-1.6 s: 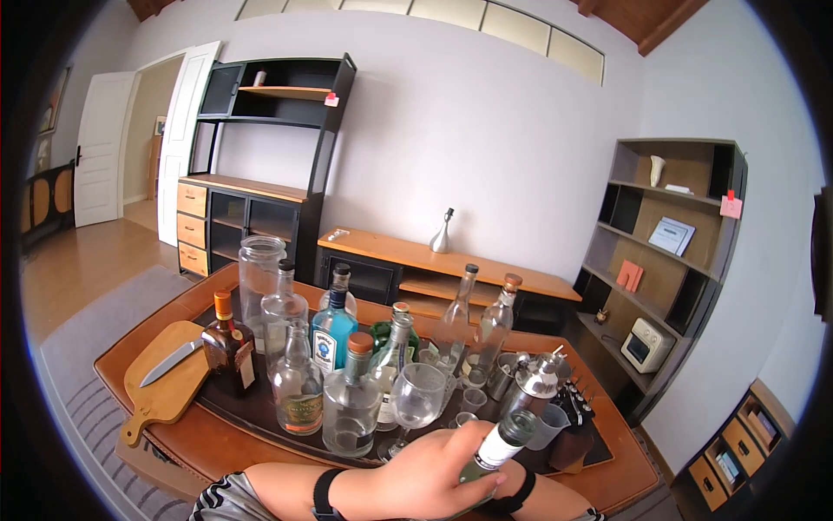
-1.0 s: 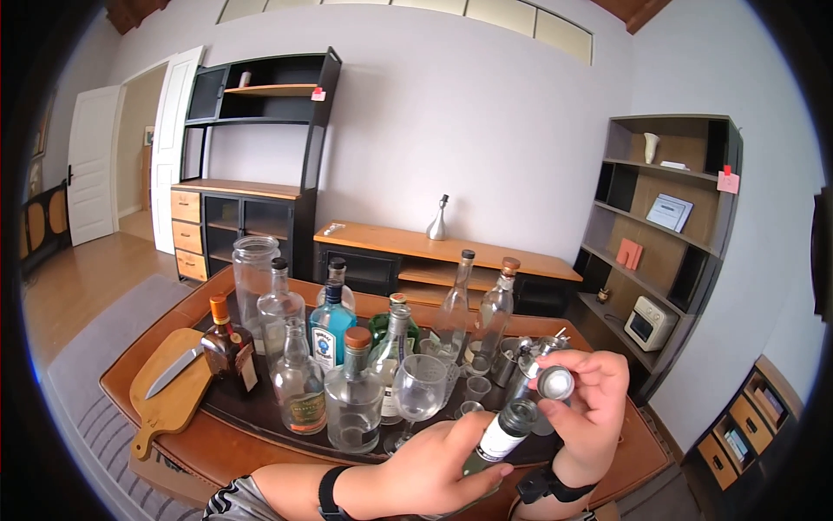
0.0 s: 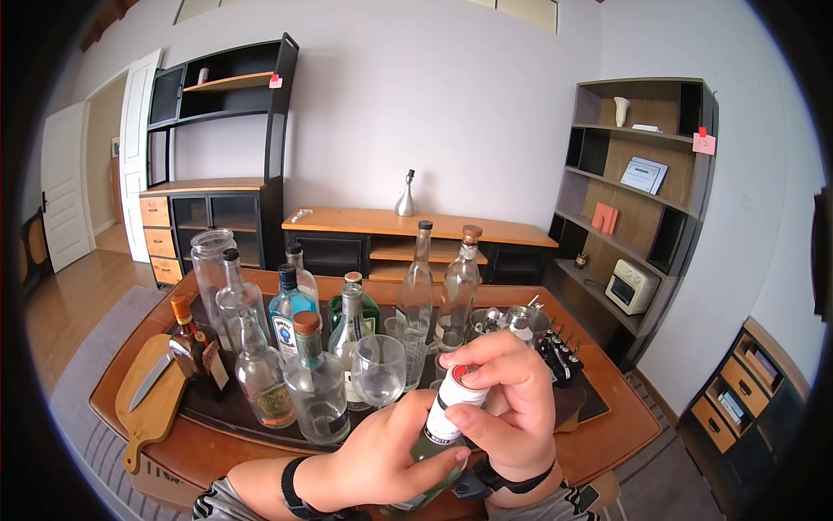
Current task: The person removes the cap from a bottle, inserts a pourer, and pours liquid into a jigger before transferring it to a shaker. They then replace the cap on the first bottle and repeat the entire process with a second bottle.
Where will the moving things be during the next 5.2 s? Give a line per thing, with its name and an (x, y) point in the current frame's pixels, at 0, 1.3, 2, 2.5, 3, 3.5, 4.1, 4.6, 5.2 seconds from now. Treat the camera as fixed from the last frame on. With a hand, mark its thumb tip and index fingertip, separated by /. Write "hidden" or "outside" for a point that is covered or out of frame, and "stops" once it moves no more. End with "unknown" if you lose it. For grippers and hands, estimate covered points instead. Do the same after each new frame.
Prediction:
white screw cap with red top: (465, 384) (467, 392) (457, 378) (463, 387) (454, 370) (457, 381) (458, 379) (457, 378) (461, 390)
right hand: (441, 416)/(462, 381) (471, 420)/(456, 384) (431, 401)/(451, 368) (478, 403)/(458, 376) (433, 401)/(450, 359) (432, 409)/(449, 361) (449, 402)/(447, 362) (443, 401)/(446, 365) (471, 408)/(437, 372)

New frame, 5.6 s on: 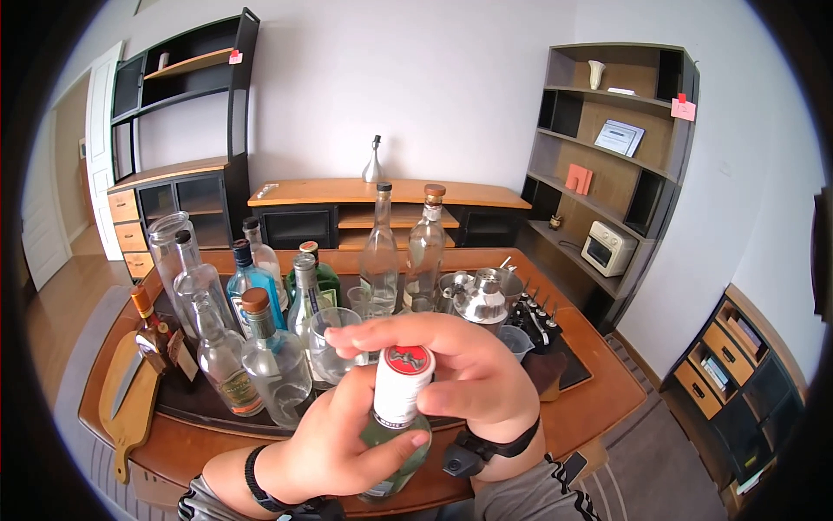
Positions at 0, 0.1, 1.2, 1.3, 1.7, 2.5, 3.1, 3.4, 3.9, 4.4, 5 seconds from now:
pale green rum bottle with white label: (393, 440) (391, 443) (204, 411) (157, 388) (128, 350) (158, 343) (166, 344) (163, 342) (165, 345) (165, 345) (140, 353)
white screw cap with red top: (405, 369) (400, 375) (79, 303) (42, 287) (71, 254) (125, 254) (128, 254) (130, 256) (130, 255) (130, 255) (100, 259)
left hand: (421, 441)/(400, 378) (423, 443)/(399, 377) (147, 370)/(144, 328) (86, 330)/(83, 302) (98, 271)/(89, 273) (149, 279)/(141, 263) (150, 278)/(145, 264) (137, 271)/(128, 258) unknown
right hand: (406, 405)/(357, 348) (401, 402)/(353, 355) (534, 421)/(494, 324) (524, 397)/(484, 311) (453, 390)/(443, 316) (447, 380)/(438, 319) (422, 380)/(418, 323) (411, 381)/(412, 326) (482, 349)/(486, 325) (340, 404)/(333, 374) (440, 361)/(437, 321)

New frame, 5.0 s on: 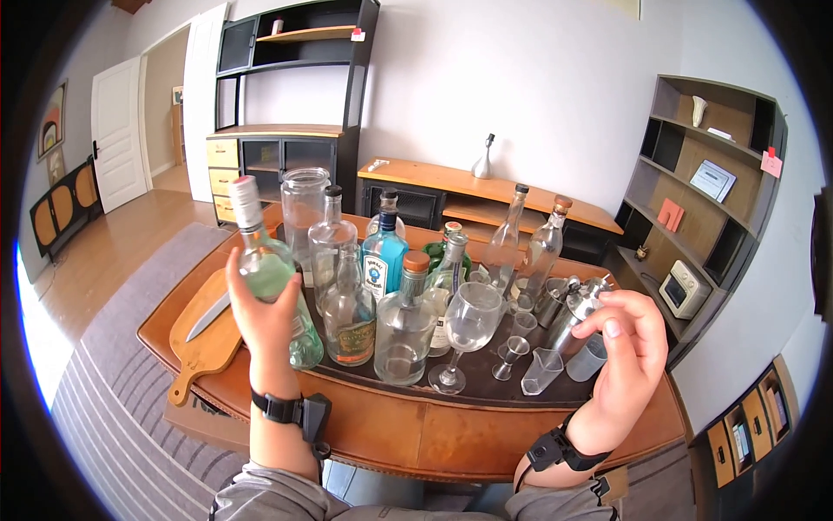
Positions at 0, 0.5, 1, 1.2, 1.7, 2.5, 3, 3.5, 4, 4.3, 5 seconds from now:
pale green rum bottle with white label: (275, 287) (411, 368) (488, 384) (480, 389) (484, 391) (477, 392) (472, 393) (474, 399) (452, 386) (424, 357) (428, 357)
white screw cap with red top: (243, 191) (441, 256) (575, 329) (573, 344) (581, 349) (583, 350) (573, 349) (577, 362) (677, 353) (498, 367) (476, 381)
left hand: (292, 278)/(237, 248) (415, 411)/(403, 314) (492, 421)/(494, 342) (481, 425)/(493, 344) (479, 432)/(493, 348) (475, 433)/(484, 347) (471, 434)/(477, 347) (472, 438)/(479, 355) (450, 429)/(448, 343) (437, 394)/(418, 311) (436, 397)/(412, 311)
right hand: (604, 322)/(606, 296) (512, 345)/(525, 272) (548, 317)/(563, 321) (548, 361)/(557, 332) (565, 361)/(571, 327) (554, 382)/(561, 316) (559, 370)/(559, 325) (527, 366)/(551, 351) (662, 367)/(664, 353) (493, 364)/(511, 366) (473, 388)/(476, 377)

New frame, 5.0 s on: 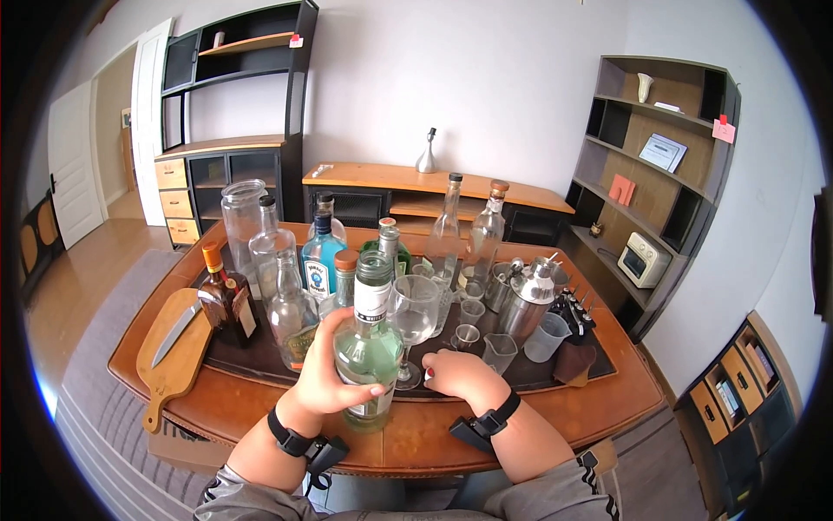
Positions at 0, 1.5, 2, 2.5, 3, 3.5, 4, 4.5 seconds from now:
clear stemmed wine glass: (413, 317) (462, 229) (446, 245) (454, 239) (461, 236) stops
right hand: (429, 381)/(431, 370) (436, 276)/(438, 260) (449, 283)/(453, 266) (468, 273)/(473, 259) (494, 268)/(505, 257) (513, 265)/(526, 258) (511, 260)/(530, 250) (502, 251)/(530, 249)

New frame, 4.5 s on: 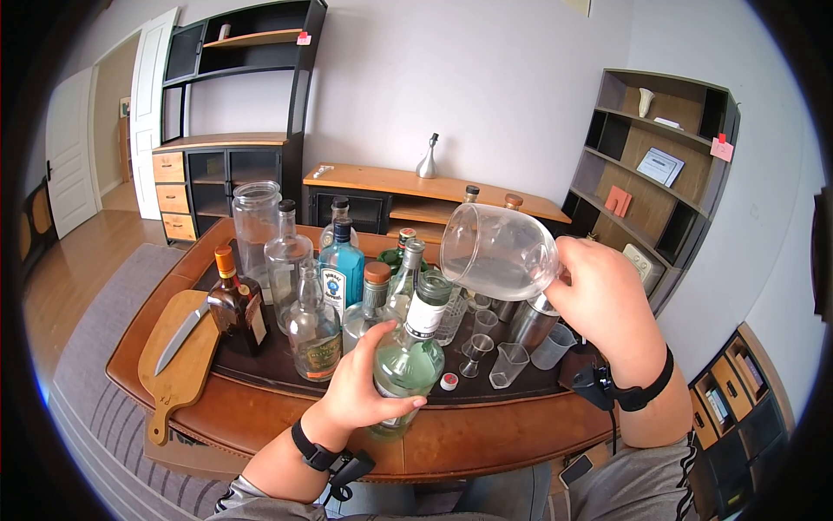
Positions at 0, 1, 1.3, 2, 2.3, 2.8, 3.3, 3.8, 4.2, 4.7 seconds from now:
right hand: (540, 272)/(562, 270) (559, 268)/(566, 262) (558, 264)/(567, 260) (561, 261)/(570, 256) (562, 260)/(568, 255) (552, 258)/(568, 246) (551, 257)/(567, 244) (557, 252)/(568, 242) (566, 251)/(569, 240) (567, 247)/(572, 238)

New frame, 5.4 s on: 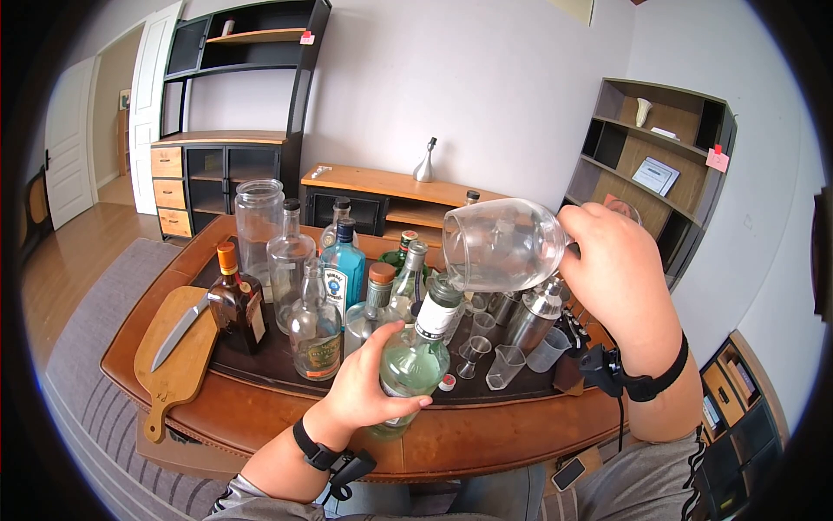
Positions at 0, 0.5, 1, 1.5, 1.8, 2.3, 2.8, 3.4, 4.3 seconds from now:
pale green rum bottle with white label: (414, 363) (413, 363) (413, 364) (413, 363) (414, 363) (408, 359) (375, 355) (381, 349) (404, 364)
clear stemmed wine glass: (510, 244) (509, 242) (506, 240) (505, 239) (505, 240) (572, 255) (479, 324) (464, 329) (451, 334)
left hand: (427, 403)/(398, 323) (427, 403)/(399, 323) (426, 403)/(399, 324) (427, 403)/(399, 324) (428, 402)/(400, 323) (423, 398)/(392, 319) (372, 377)/(341, 302) (381, 370)/(338, 301) (420, 397)/(371, 319)
right hand: (570, 247)/(571, 234) (573, 243)/(573, 233) (570, 237)/(573, 226) (570, 235)/(571, 224) (570, 237)/(570, 227) (527, 286)/(534, 270) (442, 349)/(444, 343) (426, 351)/(425, 344) (417, 359)/(414, 349)

